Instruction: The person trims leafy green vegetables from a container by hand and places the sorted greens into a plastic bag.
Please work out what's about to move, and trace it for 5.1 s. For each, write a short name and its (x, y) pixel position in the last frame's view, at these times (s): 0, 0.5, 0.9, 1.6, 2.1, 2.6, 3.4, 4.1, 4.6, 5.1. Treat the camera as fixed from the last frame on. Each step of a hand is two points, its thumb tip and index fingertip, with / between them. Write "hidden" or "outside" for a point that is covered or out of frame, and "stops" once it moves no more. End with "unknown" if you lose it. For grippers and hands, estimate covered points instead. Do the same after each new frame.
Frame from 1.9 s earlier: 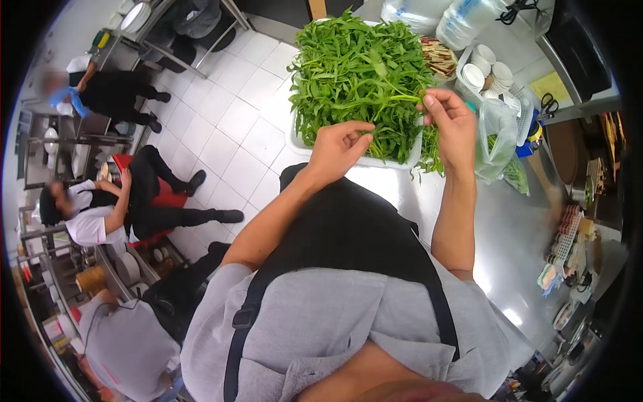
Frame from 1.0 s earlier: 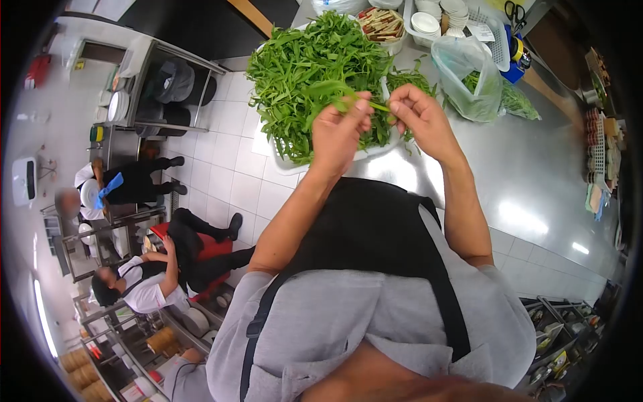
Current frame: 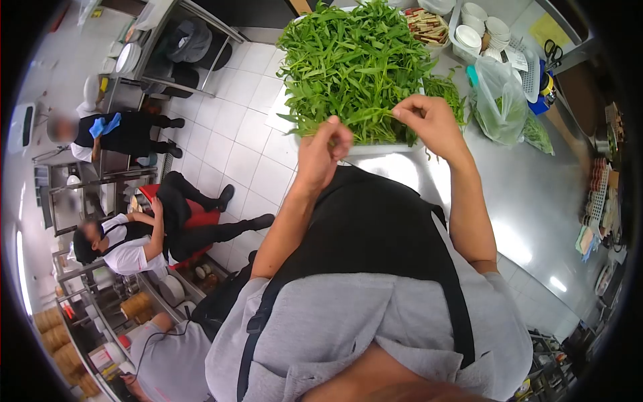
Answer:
bunch of leafy green sprigs: (311, 126) (330, 114) (359, 101) (356, 99) (353, 112) (353, 112) (363, 102) (336, 115) (347, 108) (369, 94)
left hand: (332, 118)/(343, 136) (339, 109)/(357, 115) (385, 104)/(386, 112) (368, 103)/(381, 99) (374, 110)/(377, 105) (370, 108)/(371, 108) (384, 105)/(386, 94) (364, 113)/(365, 106) (337, 95)/(363, 84) (362, 100)/(374, 76)
right hand: (397, 112)/(400, 115) (418, 87)/(415, 91) (397, 96)/(395, 98) (422, 80)/(409, 85) (391, 104)/(385, 108) (395, 107)/(393, 107) (405, 101)/(401, 103) (373, 115)/(374, 112) (365, 121)/(364, 116) (380, 119)/(379, 110)

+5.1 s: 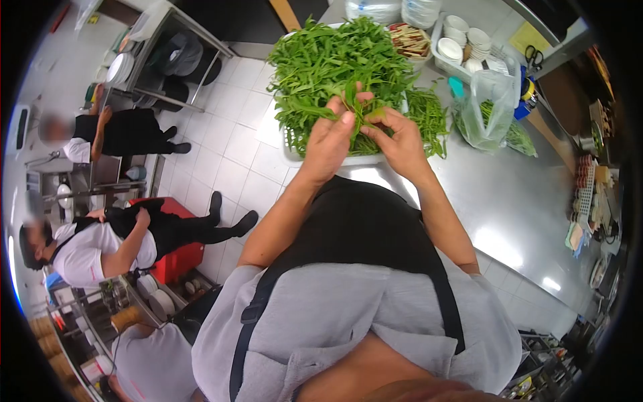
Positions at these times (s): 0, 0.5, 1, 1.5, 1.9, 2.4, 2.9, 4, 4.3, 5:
bunch of leafy green sprigs: (355, 107) (509, 76) (491, 110) (487, 109) hidden hidden hidden hidden hidden hidden
bunch of leafy green sprigs: hidden hidden hidden hidden hidden hidden (353, 116) (354, 96) (366, 105) (373, 119)
left hand: (347, 112)/(359, 90) (459, 70)/(444, 48) (473, 80)/(476, 81) (476, 87)/(489, 78) (356, 80)/(360, 67) (343, 153)/(345, 146) (372, 138)/(379, 135) (356, 115)/(355, 109) (357, 109)/(358, 104) (365, 127)/(362, 110)
right hand: (365, 130)/(364, 121) (495, 87)/(493, 80) (500, 126)/(499, 126) (494, 121)/(496, 113) (444, 137)/(441, 130) (374, 137)/(376, 137) (380, 93)/(379, 97) (370, 105)/(370, 99) (378, 109)/(377, 98) (387, 110)/(382, 112)

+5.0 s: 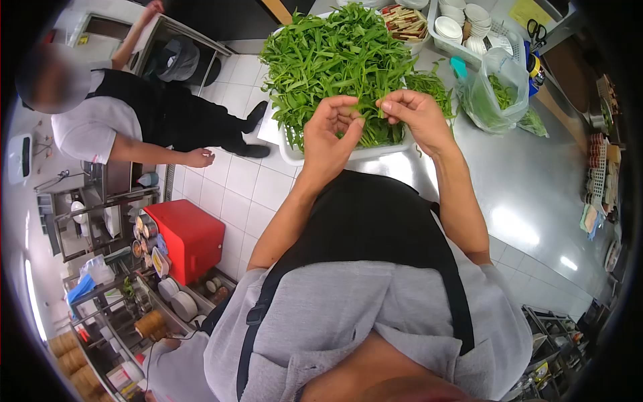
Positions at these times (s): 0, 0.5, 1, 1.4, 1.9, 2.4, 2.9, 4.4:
bunch of leafy green sprigs: (370, 113) (375, 113) (359, 114) (281, 106) (325, 127) (335, 110) (268, 118) (329, 119)
left hand: (361, 122)/(357, 105) (359, 125)/(353, 101) (360, 113)/(365, 110) (286, 99)/(292, 94) (327, 135)/(334, 135) (350, 115)/(356, 109) (272, 117)/(282, 117) (347, 130)/(351, 123)
right hand: (384, 102)/(379, 104) (388, 103)/(384, 102) (372, 119)/(366, 120) (369, 126)/(367, 123) (370, 122)/(372, 122) (389, 102)/(387, 106) (377, 136)/(373, 126) (372, 110)/(370, 108)

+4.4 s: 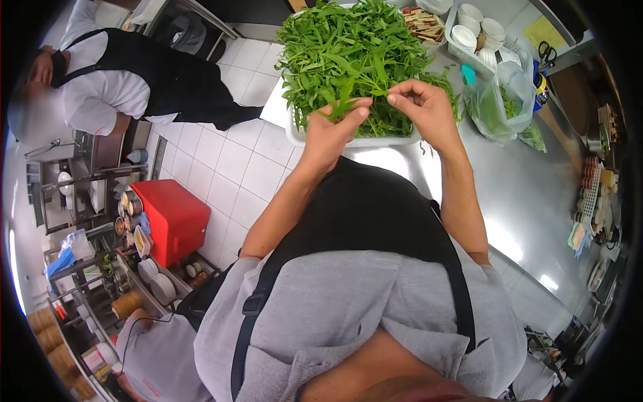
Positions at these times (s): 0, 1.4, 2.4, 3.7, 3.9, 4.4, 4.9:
bunch of leafy green sprigs: (347, 100) (333, 109) (367, 77) (305, 87) (310, 90) (336, 77) (330, 82)
left hand: (365, 113)/(368, 107) (339, 111)/(346, 115) (397, 80)/(396, 77) (316, 93)/(323, 97) (326, 98)/(332, 97) (348, 82)/(357, 83) (351, 85)/(353, 89)
right hand: (390, 97)/(388, 95) (379, 113)/(385, 114) (417, 86)/(417, 88) (389, 122)/(392, 120) (373, 103)/(380, 108) (405, 89)/(407, 97) (377, 110)/(383, 113)

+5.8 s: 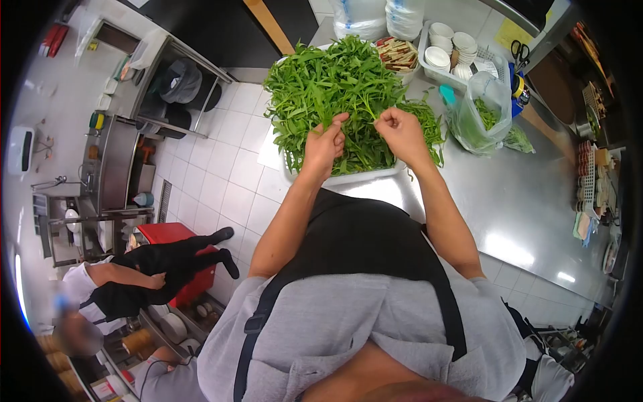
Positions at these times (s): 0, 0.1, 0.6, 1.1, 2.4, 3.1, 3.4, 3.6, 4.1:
bunch of leafy green sprigs: (323, 114) (323, 113) (343, 111) (363, 103) (382, 127) (428, 101) (491, 150) (503, 159) (474, 111)
left hand: (339, 122)/(347, 115) (338, 122)/(345, 115) (364, 113)/(369, 107) (378, 111)/(378, 114) (385, 117)/(397, 128) (438, 102)/(443, 119) (474, 162)/(472, 146) (483, 180)/(496, 167) (470, 85)/(471, 80)
right hand: (376, 122)/(380, 125) (382, 124)/(385, 127) (386, 124)/(384, 124) (426, 129)/(428, 126) (407, 138)/(412, 129) (435, 168)/(438, 165) (481, 158)/(475, 141) (500, 159)/(489, 148) (479, 118)/(477, 115)

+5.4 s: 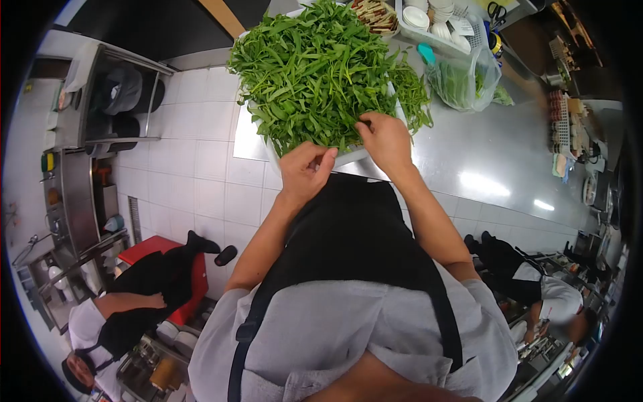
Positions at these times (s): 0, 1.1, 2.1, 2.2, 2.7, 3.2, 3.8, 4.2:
leafy green sprig: hidden (357, 72) (386, 70) (394, 75) (401, 75) (407, 82) (533, 83) (503, 94)
left hand: (333, 149)/(328, 154) (332, 89)/(330, 75) (377, 81)/(376, 74) (389, 87)/(387, 79) (405, 88)/(402, 83) (408, 94)/(403, 84) (346, 115)/(344, 104) (329, 130)/(328, 121)
right hand: (361, 124)/(365, 123) (376, 75)/(373, 73) (399, 90)/(395, 85) (403, 97)/(399, 91) (437, 92)/(434, 85) (416, 105)/(408, 100) (518, 87)/(515, 79) (487, 95)/(493, 95)

